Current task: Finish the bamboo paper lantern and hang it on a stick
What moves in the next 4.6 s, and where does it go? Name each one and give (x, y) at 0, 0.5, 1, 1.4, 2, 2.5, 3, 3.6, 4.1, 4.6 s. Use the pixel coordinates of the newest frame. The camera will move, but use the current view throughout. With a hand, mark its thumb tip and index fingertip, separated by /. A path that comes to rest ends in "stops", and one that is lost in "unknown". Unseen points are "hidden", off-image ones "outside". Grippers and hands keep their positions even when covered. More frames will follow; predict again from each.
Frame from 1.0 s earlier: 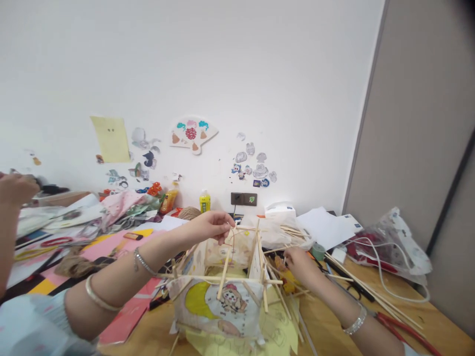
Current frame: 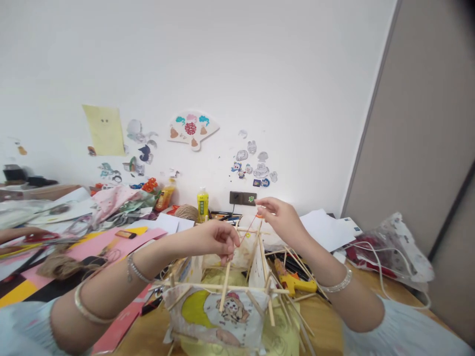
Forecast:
thin red string: (248, 228) (251, 238) (247, 255) (247, 237) (235, 235) (236, 236) (227, 232) (216, 234) (226, 239) (223, 242)
left hand: (240, 253)/(238, 250) (243, 241)/(246, 236) (243, 237)/(241, 240) (234, 248)/(234, 250) (226, 238)/(233, 247) (235, 244)/(238, 248) (212, 222)/(212, 228) (193, 206)/(186, 217) (211, 232)/(201, 241) (206, 238)/(197, 248)
right hand: (260, 208)/(257, 205) (261, 209)/(261, 202) (262, 235)/(259, 226) (268, 216)/(269, 210) (238, 234)/(237, 234) (236, 234)/(235, 231) (243, 230)/(240, 231) (240, 240)/(238, 243) (243, 241)/(242, 245) (247, 244)/(246, 249)

